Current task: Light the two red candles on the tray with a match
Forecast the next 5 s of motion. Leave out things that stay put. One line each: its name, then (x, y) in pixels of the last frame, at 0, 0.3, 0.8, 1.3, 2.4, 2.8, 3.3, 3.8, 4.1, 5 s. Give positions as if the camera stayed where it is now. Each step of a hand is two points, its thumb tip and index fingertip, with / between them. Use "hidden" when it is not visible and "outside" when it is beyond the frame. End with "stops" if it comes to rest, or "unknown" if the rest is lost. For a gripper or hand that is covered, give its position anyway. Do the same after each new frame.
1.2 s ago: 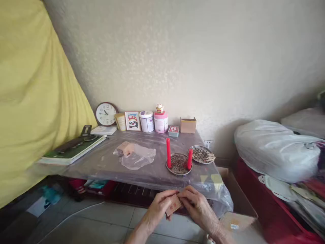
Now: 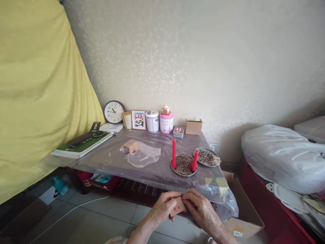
small brown matchbox: (177, 207) (177, 207) (178, 208) (178, 208) (179, 209) (179, 208) (175, 198) (174, 196) (174, 195) (174, 192)
wooden matchstick: hidden hidden hidden hidden hidden hidden (187, 190) (189, 190) (190, 189) (180, 199)
left hand: (177, 200)/(186, 197) (178, 201)/(186, 199) (177, 202)/(187, 199) (178, 203)/(187, 201) (182, 205)/(189, 202) (181, 203)/(186, 196) (174, 192)/(180, 186) (173, 192)/(175, 181) (172, 191)/(174, 182) (173, 187)/(173, 181)
right hand: (185, 199)/(183, 204) (184, 201)/(183, 206) (184, 201)/(183, 207) (184, 202)/(183, 208) (186, 204)/(185, 209) (189, 205)/(187, 209) (190, 192)/(187, 193) (188, 192)/(191, 195) (189, 192)/(192, 193) (181, 201)/(183, 204)

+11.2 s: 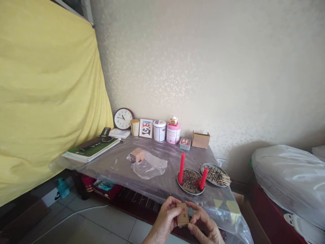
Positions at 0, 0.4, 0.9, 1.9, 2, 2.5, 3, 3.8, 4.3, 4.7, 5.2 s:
small brown matchbox: (182, 214) (183, 215) (182, 214) (184, 211) (187, 208) (188, 206) (186, 203) (190, 206) (189, 206) (189, 205) (187, 203)
wooden matchstick: hidden hidden hidden hidden hidden hidden (202, 207) (198, 205) (198, 204) (197, 204) (194, 204)
left hand: (181, 207)/(179, 206) (182, 209)/(179, 207) (181, 207)/(179, 205) (181, 205)/(181, 203) (181, 206)/(182, 199) (187, 215)/(186, 198) (184, 209)/(186, 199) (188, 213)/(190, 203) (188, 211)/(189, 203) (187, 209)/(188, 203) (186, 207)/(187, 201)
right hand: (190, 224)/(192, 227) (190, 225)/(192, 229) (189, 225)/(191, 227) (193, 221)/(195, 223) (196, 217)/(198, 221) (196, 215)/(199, 222) (206, 207)/(207, 209) (200, 211)/(197, 204) (203, 209)/(200, 202) (200, 209)/(198, 204) (198, 210)/(195, 203)

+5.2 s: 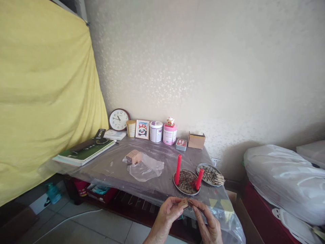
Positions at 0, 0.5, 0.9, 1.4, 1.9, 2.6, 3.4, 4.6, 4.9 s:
small brown matchbox: (183, 204) (181, 199) (175, 195) (173, 194) (174, 196) (174, 193) (173, 194) (168, 191) (169, 191)
wooden matchstick: (190, 204) (187, 199) (181, 194) (180, 192) (185, 194) (181, 193) (188, 190) (196, 190) (195, 190)
left hand: (182, 207)/(183, 202) (179, 203)/(182, 198) (171, 198)/(175, 194) (169, 197)/(174, 193) (170, 197)/(174, 193) (173, 198)/(176, 193) (169, 195)/(173, 193) (163, 192)/(169, 189) (164, 191)/(169, 189)
right hand: (194, 210)/(191, 203) (192, 204)/(188, 200) (186, 200)/(183, 195) (185, 198)/(181, 194) (191, 195)/(188, 192) (186, 202)/(183, 197) (194, 195)/(191, 193) (204, 194)/(202, 195) (203, 193)/(201, 194)

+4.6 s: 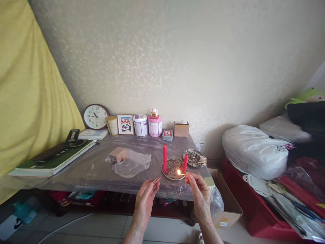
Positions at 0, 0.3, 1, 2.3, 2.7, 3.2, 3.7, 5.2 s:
wooden matchstick: (182, 174) (181, 174) (176, 165) (173, 158) (173, 156) (173, 153) (173, 149) (169, 145)
right hand: (189, 176)/(188, 177) (189, 176)/(187, 177) (184, 168)/(185, 168) (179, 160)/(179, 162) (179, 158)/(179, 161) (179, 155)/(179, 158) (178, 151)/(179, 152) (175, 146)/(175, 150)

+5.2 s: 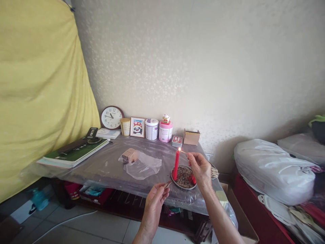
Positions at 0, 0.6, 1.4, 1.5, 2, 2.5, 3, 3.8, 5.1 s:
small brown matchbox: (167, 185) (167, 185) (168, 184) (168, 184) (168, 185) (168, 185) (168, 185) (168, 184) (173, 190)
wooden matchstick: (183, 152) (183, 151) (182, 151) (182, 151) (182, 151) (182, 151) (182, 151) (183, 151) (211, 160)
right hand: (189, 153)/(188, 157) (188, 153)/(187, 156) (188, 154)/(185, 155) (188, 154)/(185, 154) (187, 154)/(185, 155) (187, 154)/(185, 155) (187, 154)/(184, 155) (188, 153)/(186, 154) (216, 164)/(215, 166)

